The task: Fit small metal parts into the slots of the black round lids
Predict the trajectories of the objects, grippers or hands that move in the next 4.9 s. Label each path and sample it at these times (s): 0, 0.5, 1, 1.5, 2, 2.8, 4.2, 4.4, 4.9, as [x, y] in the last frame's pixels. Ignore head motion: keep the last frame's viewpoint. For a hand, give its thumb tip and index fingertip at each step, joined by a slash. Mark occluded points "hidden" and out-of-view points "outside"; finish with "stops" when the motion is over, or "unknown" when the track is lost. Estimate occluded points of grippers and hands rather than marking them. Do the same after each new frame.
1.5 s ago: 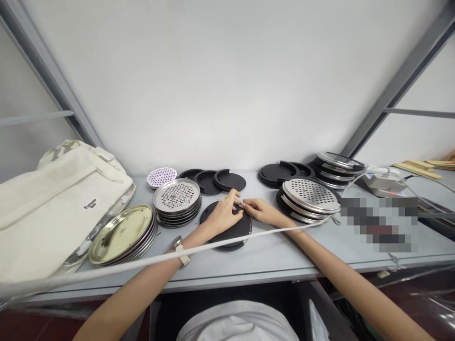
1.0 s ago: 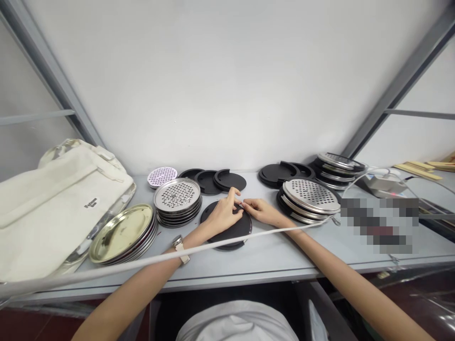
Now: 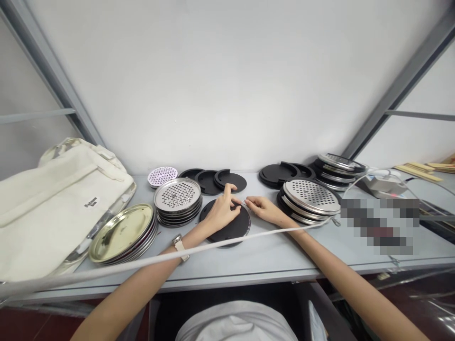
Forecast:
left hand: [239, 209]/[240, 191] [243, 212]/[242, 192] [242, 212]/[242, 194] [242, 210]/[242, 190] [242, 211]/[241, 189] [243, 211]/[242, 190] [244, 214]/[242, 214] stops

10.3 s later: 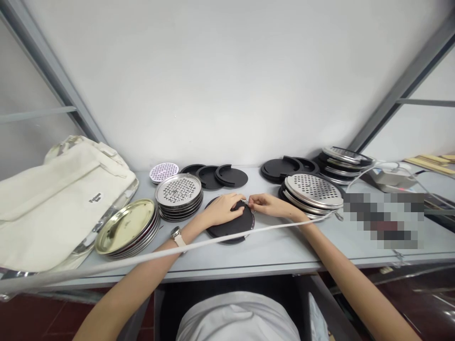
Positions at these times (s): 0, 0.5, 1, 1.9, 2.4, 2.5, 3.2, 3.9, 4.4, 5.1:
left hand: [244, 208]/[246, 204] [244, 209]/[243, 208] [244, 208]/[240, 208] [243, 208]/[249, 197] [244, 209]/[251, 188] [244, 208]/[250, 188] [244, 208]/[252, 195] [244, 208]/[251, 188] stops

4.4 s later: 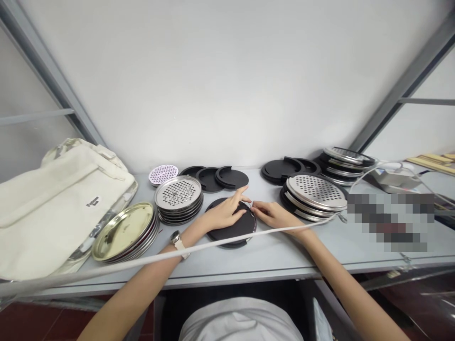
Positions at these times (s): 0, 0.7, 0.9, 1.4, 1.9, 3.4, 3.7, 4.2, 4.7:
left hand: [245, 211]/[250, 187] [245, 211]/[251, 186] [245, 211]/[250, 186] [246, 211]/[251, 189] [245, 211]/[251, 192] [247, 212]/[254, 194] [247, 212]/[254, 194] [246, 210]/[251, 194] [247, 207]/[255, 195]
right hand: [252, 209]/[255, 217] [252, 209]/[255, 217] [252, 208]/[255, 217] [252, 210]/[253, 217] [251, 210]/[248, 215] [253, 211]/[264, 218] [254, 212]/[264, 217] [254, 211]/[265, 217] [254, 208]/[259, 213]

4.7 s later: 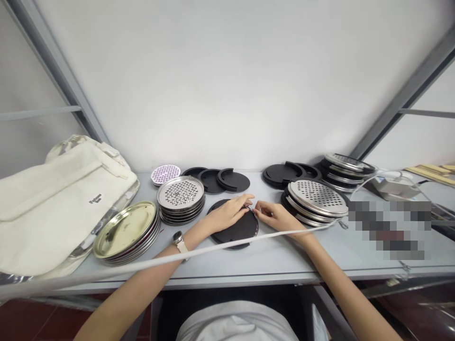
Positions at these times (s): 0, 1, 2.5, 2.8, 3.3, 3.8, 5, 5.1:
right hand: [255, 211]/[260, 216] [259, 209]/[262, 211] [256, 210]/[256, 210] [256, 210]/[255, 211] [255, 211]/[255, 214] [255, 212]/[252, 210] [255, 213]/[250, 206] [255, 213]/[250, 206]

